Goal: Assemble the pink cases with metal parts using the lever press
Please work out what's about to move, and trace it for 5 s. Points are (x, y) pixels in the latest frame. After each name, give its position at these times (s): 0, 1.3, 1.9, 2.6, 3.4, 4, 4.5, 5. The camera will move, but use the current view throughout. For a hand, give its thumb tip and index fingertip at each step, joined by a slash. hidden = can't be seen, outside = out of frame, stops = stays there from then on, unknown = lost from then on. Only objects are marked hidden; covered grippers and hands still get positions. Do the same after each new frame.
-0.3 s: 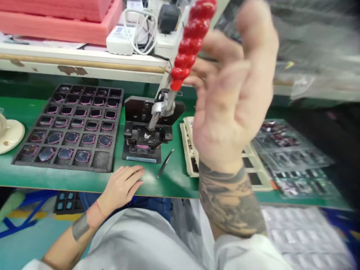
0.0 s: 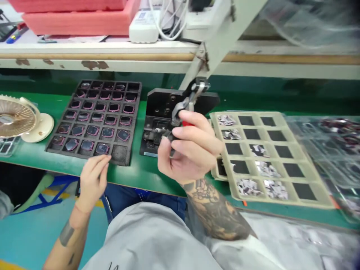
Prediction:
black tweezers: hidden (188, 175) (178, 173) (192, 178) (196, 176) (248, 155) (190, 168) (190, 168)
pink watch case: (102, 149) (152, 167) (152, 167) (151, 167) (159, 169) (151, 167) (151, 171) (149, 171)
left hand: (106, 165)/(114, 157) (156, 170)/(153, 157) (154, 170)/(153, 157) (154, 170)/(152, 156) (165, 170)/(163, 159) (154, 168)/(152, 162) (155, 173)/(150, 166) (156, 175)/(153, 170)

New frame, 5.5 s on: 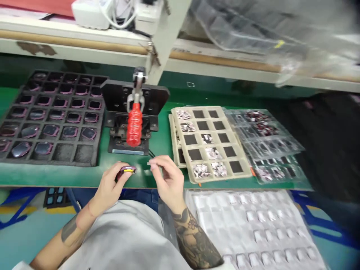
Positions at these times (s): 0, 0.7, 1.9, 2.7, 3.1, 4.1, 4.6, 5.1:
red-handled press lever: (134, 124) (134, 124) (134, 124) (134, 124) (134, 124) (134, 124) (146, 128) (157, 7)
pink watch case: (128, 170) (126, 171) (193, 224) (134, 182) (116, 158) (123, 157) (118, 157) (121, 167)
pink case back cover: hidden hidden (228, 266) (156, 188) (121, 161) (123, 157) (118, 157) (121, 167)
small metal part: (149, 163) (129, 170) hidden hidden hidden hidden hidden hidden
left hand: (129, 172)/(131, 170) (126, 170)/(131, 169) (189, 226)/(202, 225) (141, 184)/(136, 179) (120, 161)/(121, 149) (121, 157)/(124, 154) (118, 160)/(119, 149) (122, 171)/(122, 161)
right hand: (155, 165)/(151, 163) (133, 168)/(131, 167) (229, 268)/(230, 257) (160, 191)/(157, 185) (126, 168)/(117, 157) (126, 159)/(125, 154) (137, 153)/(147, 134) (150, 125)/(167, 77)

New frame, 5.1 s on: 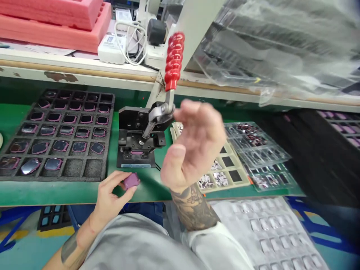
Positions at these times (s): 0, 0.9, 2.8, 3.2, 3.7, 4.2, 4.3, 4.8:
black tweezers: (158, 167) hidden (162, 188) (157, 179) (149, 177) (157, 172) (155, 173) (163, 172)
pink watch case: (131, 181) (149, 162) hidden hidden hidden hidden hidden hidden
pink watch case: (53, 164) (53, 164) (84, 181) (127, 175) (126, 176) (128, 174) (128, 174) (133, 175)
pink case back cover: (131, 181) (149, 162) hidden hidden hidden hidden hidden hidden
left hand: (133, 186)/(132, 175) (133, 159)/(137, 155) (94, 176)/(96, 168) (132, 174)/(130, 166) (130, 175)/(129, 165) (130, 173)/(129, 162) (128, 170)/(130, 163) (126, 169)/(134, 163)
right hand: (177, 151)/(188, 114) (154, 169)/(148, 155) (164, 181)/(157, 172) (149, 179)/(147, 174) (140, 175)/(137, 172) (151, 174)/(150, 172) (154, 174)/(151, 173) (156, 174)/(153, 172)

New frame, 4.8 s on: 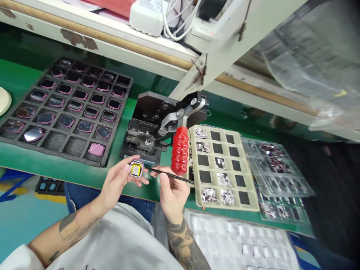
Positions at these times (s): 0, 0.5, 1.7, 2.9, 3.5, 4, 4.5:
black tweezers: (172, 175) (172, 170) (166, 170) stops
pink watch case: (136, 170) (133, 167) (134, 170) (141, 179) (129, 175) (131, 174) (135, 186)
small metal part: hidden hidden hidden (175, 179) (135, 174) hidden hidden
left hand: (130, 162)/(140, 156) (132, 169)/(131, 158) (135, 174)/(129, 166) (142, 181)/(142, 179) (135, 177)/(137, 174) (135, 173)/(136, 172) (139, 187)/(139, 185)
right hand: (161, 175)/(159, 172) (173, 170)/(168, 162) (203, 184)/(200, 176) (180, 179)/(173, 176) (138, 170)/(140, 167) (130, 182)/(134, 168) (137, 191)/(135, 184)

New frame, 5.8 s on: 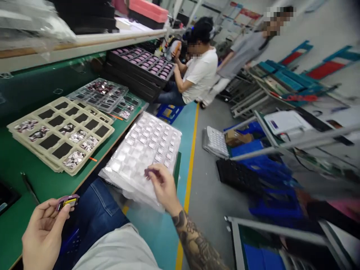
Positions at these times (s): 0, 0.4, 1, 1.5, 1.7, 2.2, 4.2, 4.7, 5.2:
black tweezers: (30, 188) (30, 188) (30, 188) (30, 188) (30, 188) (30, 188) (30, 188) (27, 183) (25, 177)
pink watch case: (68, 202) (10, 228) outside outside outside outside outside hidden hidden
pink case back cover: (151, 173) (17, 226) outside outside outside outside outside hidden hidden
left hand: (72, 203)/(61, 200) (20, 228)/(11, 220) outside outside outside outside outside unknown
right hand: (150, 173)/(147, 171) outside outside outside unknown

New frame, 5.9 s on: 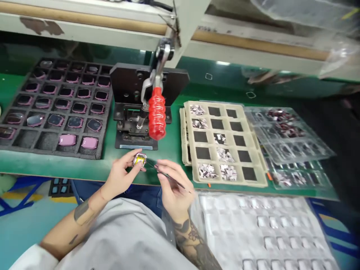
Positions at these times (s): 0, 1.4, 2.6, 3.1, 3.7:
black tweezers: (169, 177) (209, 164) (162, 156) stops
pink watch case: (140, 160) (132, 155) (134, 159) (136, 161) (138, 165)
small metal part: hidden hidden hidden (260, 175) (147, 166)
thin white film ring: hidden (161, 145) (174, 121) stops
left hand: (142, 163)/(142, 150) (135, 155)/(132, 143) (139, 163)/(133, 152) (139, 163)/(136, 155) (140, 166)/(143, 164)
right hand: (160, 172)/(158, 167) (199, 164)/(194, 160) (240, 179)/(237, 182) (268, 179)/(254, 174) (150, 164)/(145, 164)

